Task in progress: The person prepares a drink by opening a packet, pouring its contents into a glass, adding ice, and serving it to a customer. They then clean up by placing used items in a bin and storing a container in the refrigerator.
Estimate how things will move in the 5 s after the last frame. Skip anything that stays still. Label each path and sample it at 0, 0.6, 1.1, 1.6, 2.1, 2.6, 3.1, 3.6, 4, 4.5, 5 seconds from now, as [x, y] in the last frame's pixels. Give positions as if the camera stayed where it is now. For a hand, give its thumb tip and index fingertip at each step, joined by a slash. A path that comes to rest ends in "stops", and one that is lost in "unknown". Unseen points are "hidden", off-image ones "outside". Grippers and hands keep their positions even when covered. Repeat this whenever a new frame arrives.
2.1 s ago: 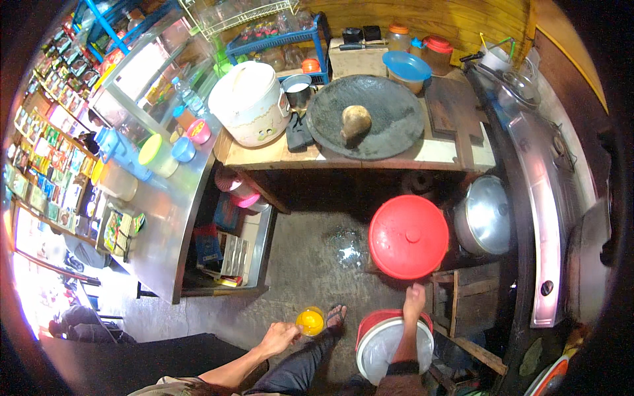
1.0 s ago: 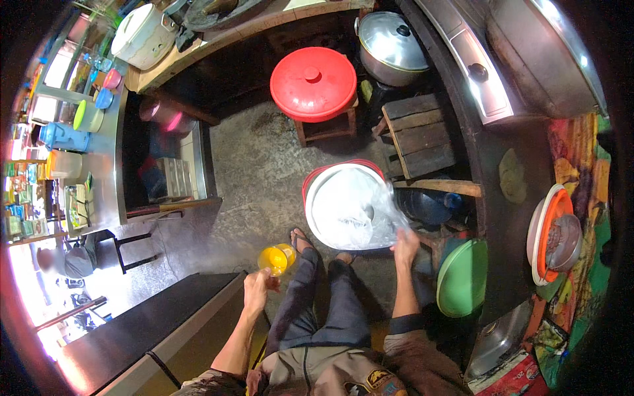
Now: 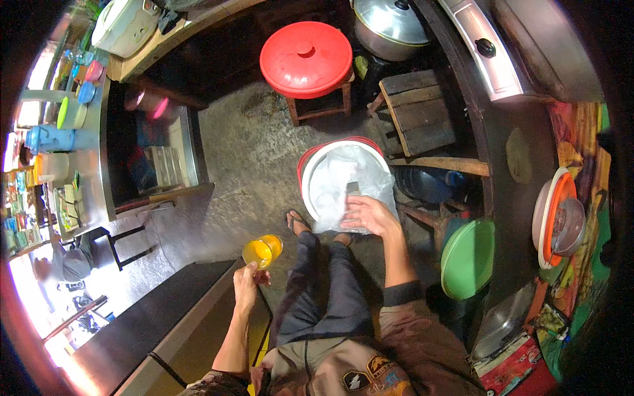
metal ice scoop: [353, 189] [359, 195] [376, 188] [369, 189] [372, 192] [374, 191] [381, 198] hidden hidden hidden [362, 185]
left hand: [252, 262]/[264, 270] [257, 264]/[269, 272] [257, 266]/[268, 271] [248, 260]/[262, 264] [245, 266]/[257, 268] [244, 270]/[258, 273] [242, 272]/[256, 275] [256, 267]/[269, 277] [260, 267]/[273, 277] [259, 265]/[272, 275] [239, 263]/[254, 265]
right hand: [351, 197]/[340, 199] [359, 192]/[369, 188] [382, 187]/[381, 189] [362, 187]/[362, 192] [369, 182]/[370, 186] [378, 188]/[376, 194] [381, 200]/[381, 196] [367, 200]/[374, 194] [369, 200]/[377, 197] [356, 188]/[358, 181] [358, 180]/[361, 178]

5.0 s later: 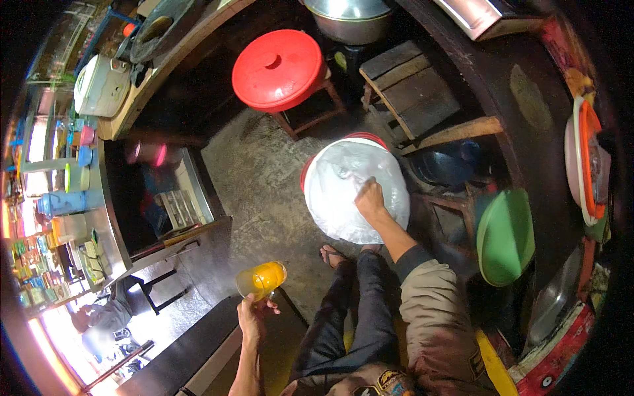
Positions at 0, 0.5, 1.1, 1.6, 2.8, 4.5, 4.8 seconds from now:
glass mug of orange drink: [262, 279] [267, 276] [260, 277] [255, 279] [274, 282] [370, 217] [325, 240]
metal ice scoop: [361, 184] [367, 189] [374, 195] [384, 196] hidden [427, 236] [384, 196]
left hand: [247, 293]/[265, 293] [249, 291]/[263, 290] [244, 293]/[259, 292] [240, 293]/[259, 295] [260, 299]/[278, 296] [358, 223]/[357, 237] [312, 250]/[320, 257]
right hand: [361, 180]/[365, 177] [364, 188]/[361, 181] [384, 193]/[380, 186] [387, 189]/[382, 190] [357, 211]/[355, 208] [449, 231]/[439, 214] [385, 201]/[385, 188]

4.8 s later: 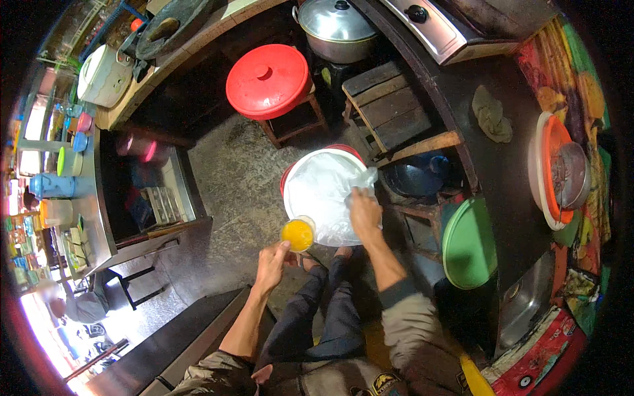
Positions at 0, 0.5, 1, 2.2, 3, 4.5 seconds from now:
glass mug of orange drink: [298, 235] [253, 257] [250, 268] [245, 257] [241, 257] [254, 250]
metal ice scoop: [355, 200] [346, 209] [350, 196] [368, 198] [349, 203] [352, 207]
left hand: [286, 242]/[293, 251] [239, 268]/[253, 274] [234, 277]/[252, 283] [227, 268]/[247, 274] [222, 268]/[241, 272] [239, 261]/[256, 264]
right hand: [355, 204]/[356, 193] [355, 210]/[356, 199] [347, 197]/[349, 183] [375, 206]/[372, 196] [348, 204]/[355, 199] [351, 202]/[350, 193]

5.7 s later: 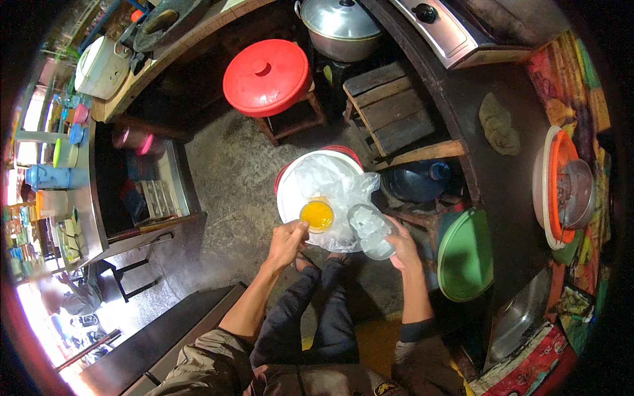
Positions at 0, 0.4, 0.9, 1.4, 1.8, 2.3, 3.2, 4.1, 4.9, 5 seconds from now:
glass mug of orange drink: [317, 215] [341, 212] [336, 213] [337, 214] [339, 215] [339, 214] [336, 213] [328, 210] [219, 229] [162, 228]
metal ice scoop: [372, 232] [370, 234] [365, 230] [368, 232] [371, 238] [375, 241] [376, 237] [364, 216] hidden hidden
left hand: [303, 222]/[306, 236] [332, 219]/[329, 228] [327, 215]/[324, 229] [325, 220]/[324, 229] [323, 219]/[323, 232] [321, 220]/[326, 234] [319, 218]/[321, 231] [309, 218]/[315, 235] [210, 247]/[230, 259] [157, 248]/[177, 253]
right hand: [384, 239]/[377, 216] [384, 234]/[375, 217] [380, 225]/[373, 215] [382, 225]/[375, 215] [384, 230]/[378, 220] [389, 233]/[382, 223] [388, 231]/[382, 219] [378, 218]/[378, 206] [372, 255]/[379, 246] [366, 258]/[372, 249]

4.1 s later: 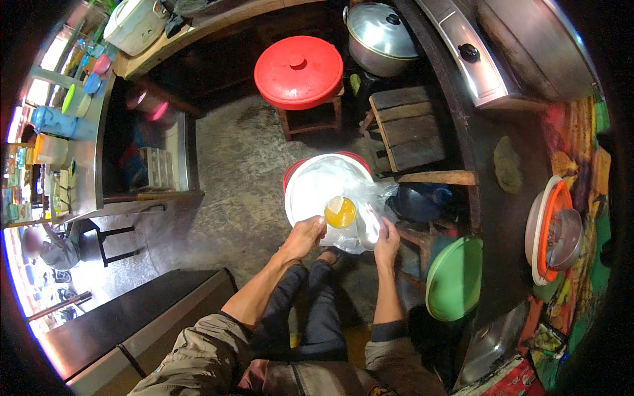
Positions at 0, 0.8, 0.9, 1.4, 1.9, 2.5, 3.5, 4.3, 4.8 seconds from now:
glass mug of orange drink: [340, 212] [234, 210] [175, 197] [86, 171] [84, 169] [80, 171] [56, 219] [47, 236] [39, 212]
left hand: [320, 216]/[322, 234] [223, 227]/[240, 242] [164, 217]/[185, 227] [83, 185]/[92, 185] [83, 177]/[91, 173] [90, 232]/[96, 232] [82, 263]/[87, 261] [93, 277]/[95, 276] [84, 281]/[87, 281]
right hand: [381, 228]/[383, 218] [367, 263]/[375, 256] [360, 265]/[367, 257] [329, 220]/[333, 215] [204, 182]/[206, 175] [81, 180]/[86, 181] [56, 217]/[61, 223] [46, 233]/[50, 237] [39, 212]/[41, 216]

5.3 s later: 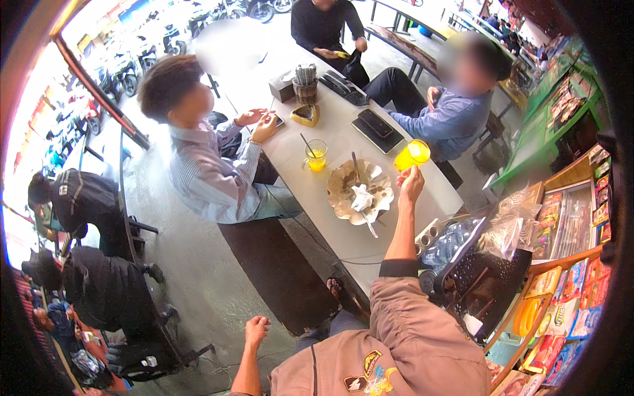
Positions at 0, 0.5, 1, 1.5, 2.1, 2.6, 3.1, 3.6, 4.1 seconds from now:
scalloped plate with used tissue and cutlery: [360, 191] [360, 191] [360, 191] [358, 189] [325, 230] [308, 300] [358, 372] outside outside
teal crumpled wrapper: [385, 280] [385, 280] [385, 280] [385, 280] [385, 288] [385, 295] [380, 386] outside outside
left hand: [264, 319]/[268, 321] [284, 290]/[287, 292] [321, 220]/[319, 222] [333, 205]/[333, 201] [292, 242]/[299, 236] [271, 301]/[277, 294] [317, 348]/[326, 342] outside outside
right hand: [416, 166]/[405, 172] [411, 164]/[402, 170] [409, 166]/[401, 170] [366, 206]/[370, 200] [382, 275]/[387, 285] [382, 302]/[386, 303] [383, 389]/[385, 392] outside outside

